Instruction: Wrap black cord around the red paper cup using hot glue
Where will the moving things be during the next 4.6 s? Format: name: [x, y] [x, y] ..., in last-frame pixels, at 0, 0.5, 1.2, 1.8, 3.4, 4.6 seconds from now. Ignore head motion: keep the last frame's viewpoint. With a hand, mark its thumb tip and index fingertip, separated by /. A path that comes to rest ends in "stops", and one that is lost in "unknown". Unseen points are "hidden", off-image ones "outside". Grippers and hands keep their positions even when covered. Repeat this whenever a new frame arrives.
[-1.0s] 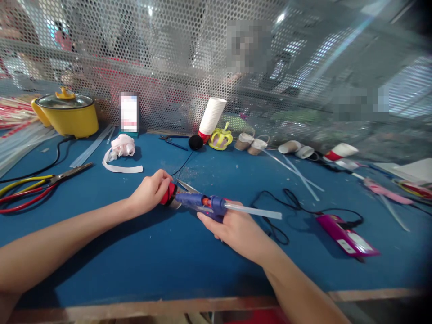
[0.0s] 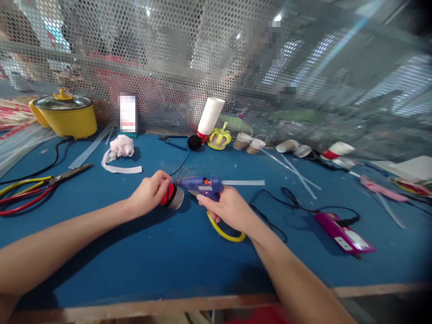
red paper cup: [173, 196] [173, 194] [181, 204] [180, 205] [181, 209] [174, 204]
blue hot glue gun: [204, 186] [221, 166] [221, 174] stops
black cord: [182, 167] [182, 167] [182, 168] [189, 176] [182, 174] [182, 169]
left hand: [168, 180]/[169, 183] [168, 180]/[170, 182] [172, 193]/[178, 190] [172, 187]/[175, 187] [169, 196]/[176, 190] [176, 187]/[181, 184]
right hand: [198, 197]/[203, 204] [217, 167]/[222, 176] [174, 169]/[171, 175] [188, 163]/[188, 172] [170, 184]/[183, 193] [173, 214]/[174, 190]

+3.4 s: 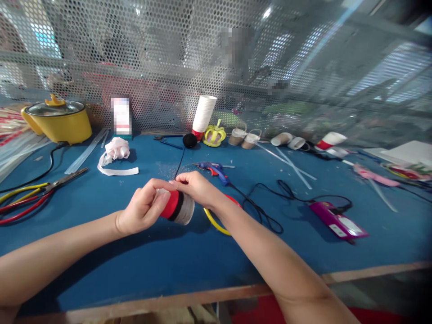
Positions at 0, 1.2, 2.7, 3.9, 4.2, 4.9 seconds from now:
red paper cup: [178, 207] [171, 203] [168, 196] stops
blue hot glue gun: [215, 170] [215, 170] [202, 189] [194, 205] stops
black cord: [178, 173] [177, 168] [171, 161] stops
left hand: [165, 195]/[171, 189] [172, 186]/[178, 183] [163, 176]/[163, 184] stops
right hand: [166, 184]/[180, 192] [171, 213]/[171, 189] [199, 202]/[204, 210] [199, 211]/[195, 213] [199, 210]/[194, 210] [198, 210]/[195, 215]

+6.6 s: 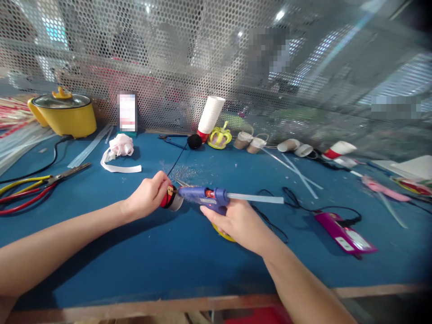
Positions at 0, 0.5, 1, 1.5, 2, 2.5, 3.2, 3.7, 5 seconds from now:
blue hot glue gun: [206, 196] [205, 196] [202, 202] [197, 211] [203, 196] [204, 188] [205, 187] [228, 173] hidden
black cord: [177, 162] [177, 162] [177, 162] [177, 162] [177, 162] [177, 162] [177, 162] [177, 162] [188, 174]
right hand: [203, 206]/[208, 215] [203, 206]/[208, 216] [203, 209]/[205, 215] [199, 214]/[200, 220] [202, 206]/[206, 212] [200, 200]/[208, 210] [202, 200]/[209, 210] [218, 182]/[221, 187] [192, 157]/[191, 165]

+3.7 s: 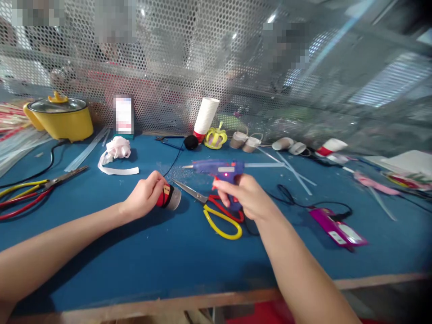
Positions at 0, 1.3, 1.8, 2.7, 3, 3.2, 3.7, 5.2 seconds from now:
red paper cup: [169, 197] [170, 199] [174, 204] [175, 206] [176, 207] [176, 205] [177, 208] [169, 197]
black cord: [173, 164] [184, 174] [184, 175] [181, 171] [181, 169] [179, 169] [177, 169] [176, 162]
left hand: [163, 181]/[164, 186] [166, 181]/[168, 180] [170, 187]/[170, 186] [164, 196]/[169, 191] [164, 197]/[169, 192] [164, 198]/[170, 194] [163, 202]/[170, 197] [168, 180]/[165, 187]
right hand: [214, 181]/[216, 186] [187, 158]/[187, 165] [185, 160]/[186, 168] [176, 171]/[178, 182] [176, 172]/[179, 182] [171, 178]/[177, 188] [164, 186]/[174, 193] [219, 164]/[217, 169]

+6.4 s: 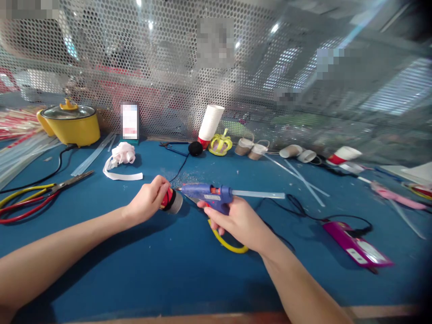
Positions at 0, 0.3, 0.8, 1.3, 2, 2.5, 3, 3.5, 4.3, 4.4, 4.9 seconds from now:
blue hot glue gun: [209, 193] [203, 199] [200, 206] [201, 207] [204, 198] [204, 203] [203, 207] [203, 205] [202, 212] [202, 212] [204, 206]
right hand: [204, 208]/[202, 209] [199, 211]/[206, 222] [199, 216]/[200, 219] [201, 216]/[203, 221] [202, 209]/[205, 219] [204, 211]/[205, 217] [203, 214]/[206, 222] [204, 214]/[207, 221] [202, 218]/[204, 222] [203, 219]/[204, 223] [203, 218]/[210, 229]

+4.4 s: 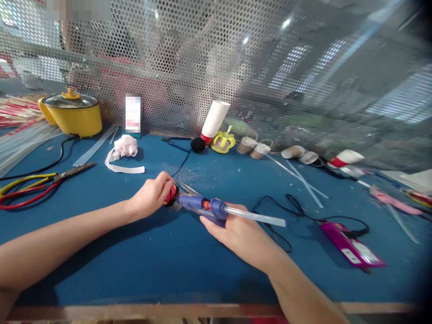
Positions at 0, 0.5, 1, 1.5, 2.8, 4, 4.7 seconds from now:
red paper cup: [172, 195] [173, 196] [174, 198] [174, 198] [178, 199] [180, 203] [180, 202]
blue hot glue gun: [204, 207] [206, 202] [209, 193] [208, 192] [218, 172] [224, 177] [224, 177]
black cord: [182, 166] [182, 166] [182, 166] [182, 166] [182, 166] [186, 173] [186, 169]
left hand: [171, 182]/[172, 187] [171, 182]/[173, 187] [171, 186]/[172, 189] [171, 186]/[172, 189] [170, 189]/[175, 192] [170, 193]/[175, 189] [168, 195]/[174, 191]
right hand: [204, 214]/[205, 218] [205, 213]/[211, 224] [204, 205]/[209, 214] [203, 204]/[209, 214] [203, 170]/[211, 179] [182, 171]/[182, 180] [175, 176]/[178, 186]

